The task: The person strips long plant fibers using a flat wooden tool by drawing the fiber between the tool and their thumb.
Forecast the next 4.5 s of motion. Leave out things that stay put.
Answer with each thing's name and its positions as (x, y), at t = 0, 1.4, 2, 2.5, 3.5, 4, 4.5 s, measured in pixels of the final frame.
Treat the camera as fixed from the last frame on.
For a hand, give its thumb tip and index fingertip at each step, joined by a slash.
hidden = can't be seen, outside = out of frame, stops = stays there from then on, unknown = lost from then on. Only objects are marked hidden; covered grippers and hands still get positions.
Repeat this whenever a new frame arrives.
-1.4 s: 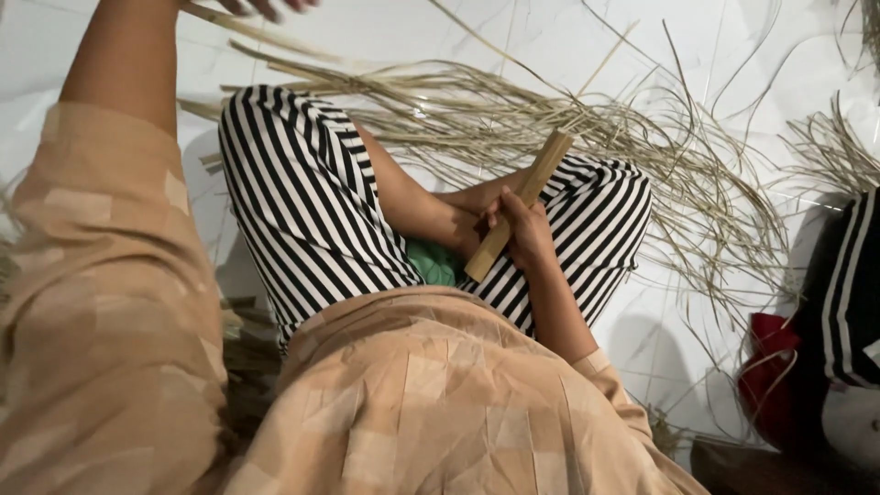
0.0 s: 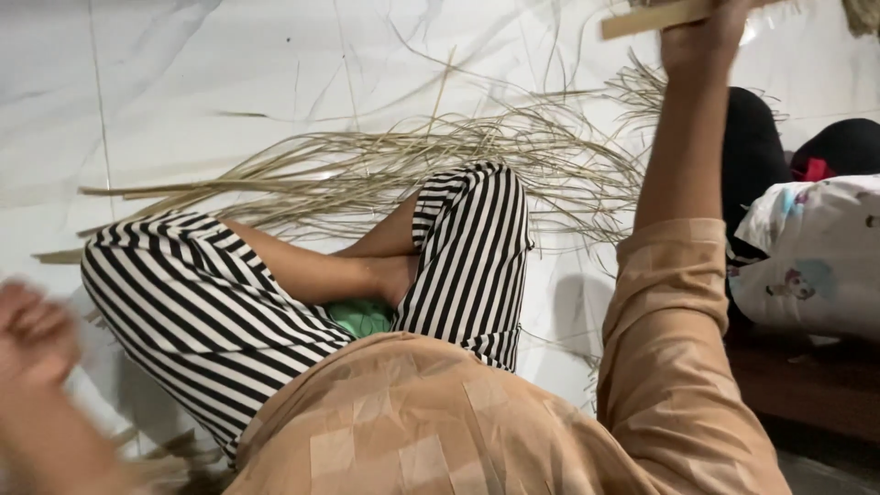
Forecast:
flat wooden tool: (687, 14) (487, 203) (467, 217) (388, 261) (364, 245) (380, 248) (415, 173)
long plant fiber strip: hidden hidden (325, 179) (413, 217) (406, 199) (413, 192) (397, 227)
left hand: (46, 308)/(26, 296) (386, 261)/(394, 268) (344, 237)/(355, 241) (379, 288)/(373, 304) (358, 280)/(350, 291) (355, 264)/(339, 289) (350, 276)/(358, 269)
right hand: outside (459, 190)/(461, 198) (429, 228)/(406, 239) (376, 260)/(390, 265) (360, 247)/(377, 249) (363, 232)/(373, 230) (399, 190)/(407, 202)

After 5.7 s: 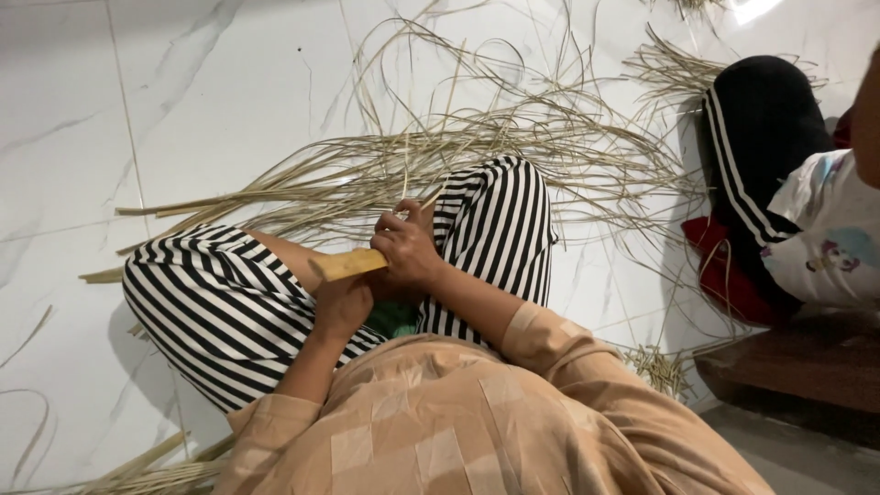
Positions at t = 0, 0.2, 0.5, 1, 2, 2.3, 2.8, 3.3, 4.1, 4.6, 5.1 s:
flat wooden tool: (366, 261) (402, 237) (452, 215) (478, 197) (515, 192) (411, 305) (455, 256) (494, 225) (512, 184) (387, 305) (519, 172)
long plant fiber strip: (406, 193) (419, 187) (417, 242) (423, 256) (448, 235) (446, 213) (426, 253) (442, 255) (452, 242) (432, 213) (454, 238)
left hand: (365, 278)/(368, 280) (372, 281)/(384, 283) (367, 306)/(371, 307) (376, 318)/(373, 324) (375, 321)/(381, 318) (375, 328)/(382, 323) (379, 313)/(382, 307) (395, 325)/(391, 329) (381, 323)/(383, 327) (383, 318)/(379, 299) (386, 323)/(375, 335)
right hand: (362, 264)/(381, 250) (384, 241)/(398, 237) (413, 215)/(422, 231) (439, 215)/(444, 222) (472, 184)/(471, 179) (388, 280)/(390, 279) (439, 251)/(435, 255) (497, 221)/(505, 217) (481, 186)/(484, 188) (383, 285)/(394, 290) (494, 171)/(488, 182)

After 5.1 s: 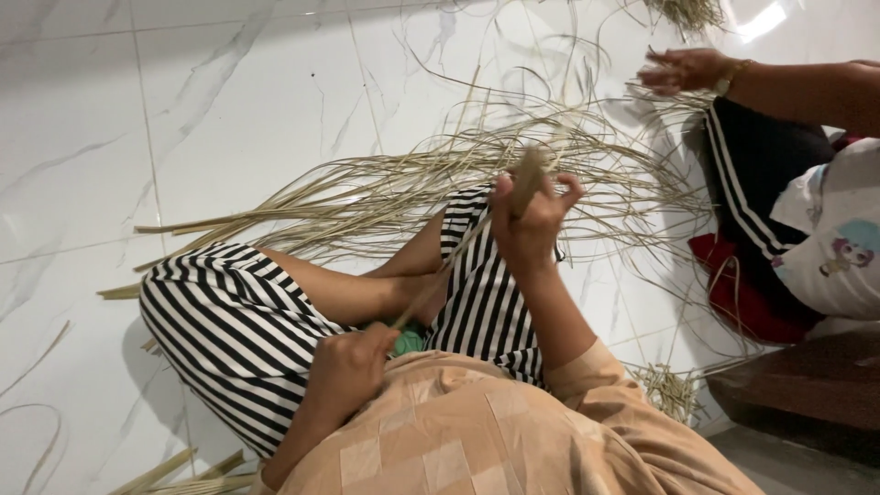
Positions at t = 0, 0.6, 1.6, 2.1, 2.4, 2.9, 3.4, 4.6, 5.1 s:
flat wooden tool: (524, 187) (490, 240) (534, 194) (468, 253) (538, 208) (466, 256) (407, 320) (518, 216) (412, 308)
long plant fiber strip: (461, 252) (447, 273) (459, 241) (434, 278) (462, 247) (433, 276) (468, 231) (458, 264) (472, 227)
left hand: (393, 335)/(382, 347) (402, 333)/(395, 335) (384, 328)/(372, 346) (398, 330)/(389, 335) (389, 327)/(377, 344) (396, 328)/(387, 334) (384, 332)/(380, 335) (395, 332)/(385, 342) (394, 332)/(402, 316)
right hand: (499, 186)/(494, 197) (465, 219)/(473, 240) (493, 185)/(487, 206) (449, 242)/(447, 234) (499, 196)/(510, 194) (464, 237)/(458, 242) (388, 308)/(390, 276) (507, 205)/(533, 197) (392, 297)/(399, 298)

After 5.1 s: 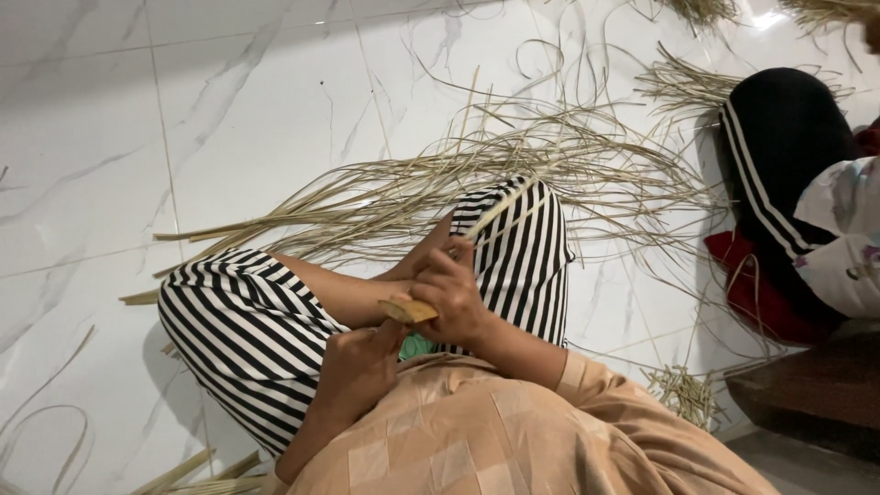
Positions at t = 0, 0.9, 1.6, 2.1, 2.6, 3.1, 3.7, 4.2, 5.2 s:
flat wooden tool: (415, 311) (419, 307) (404, 330) (526, 192) (490, 239) (394, 344) (490, 238) (517, 233) (518, 225)
long plant fiber strip: (474, 230) (486, 228) (460, 230) (456, 246) (442, 270) (442, 232) (436, 244) (462, 252) (448, 236)
left hand: (399, 335)/(406, 319) (396, 332)/(397, 321) (387, 335)/(390, 339) (384, 334)/(377, 347) (392, 328)/(382, 344) (394, 340)/(385, 334) (368, 324)/(362, 339) (370, 323)/(365, 334) (344, 316)/(346, 322)
right hand: (395, 300)/(402, 301) (396, 295)/(406, 288) (382, 306)/(395, 302) (511, 191)/(494, 207) (456, 216)/(461, 230) (388, 307)/(398, 304) (461, 216)/(467, 230) (473, 216)/(476, 235) (477, 210)/(527, 201)

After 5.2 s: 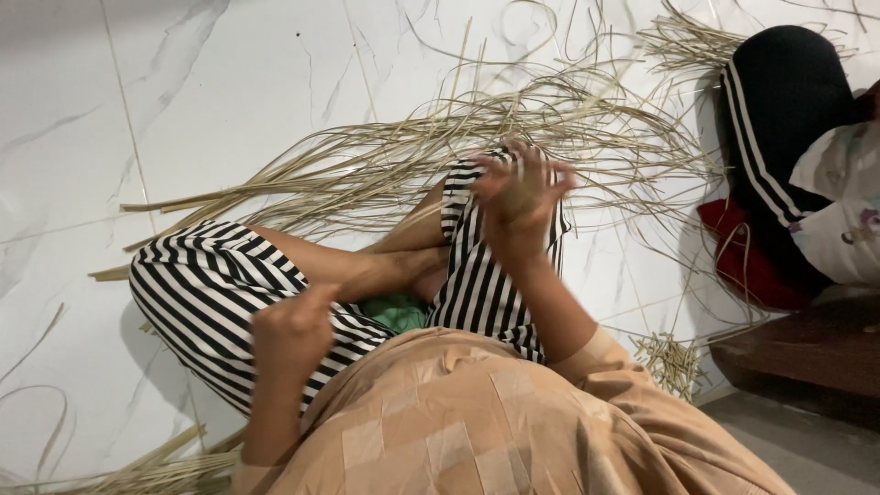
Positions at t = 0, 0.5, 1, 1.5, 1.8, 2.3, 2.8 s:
flat wooden tool: (516, 197) (516, 202) (453, 245) (424, 267) (540, 174) (414, 285) (486, 231)
long plant fiber strip: (440, 209) (434, 211) (434, 215) (448, 199) (458, 224) (473, 197) (434, 235)
left hand: (331, 295)/(333, 301) (291, 300)/(300, 306) (356, 309)/(360, 313) (373, 305)/(367, 315) (304, 294)/(302, 311) (365, 305)/(362, 310) (305, 305)/(321, 299)
right hand: (472, 180)/(526, 171) (466, 183)/(470, 208) (419, 228)/(437, 250) (411, 256)/(412, 257) (492, 172)/(502, 186) (402, 272)/(408, 271) (459, 205)/(451, 210)

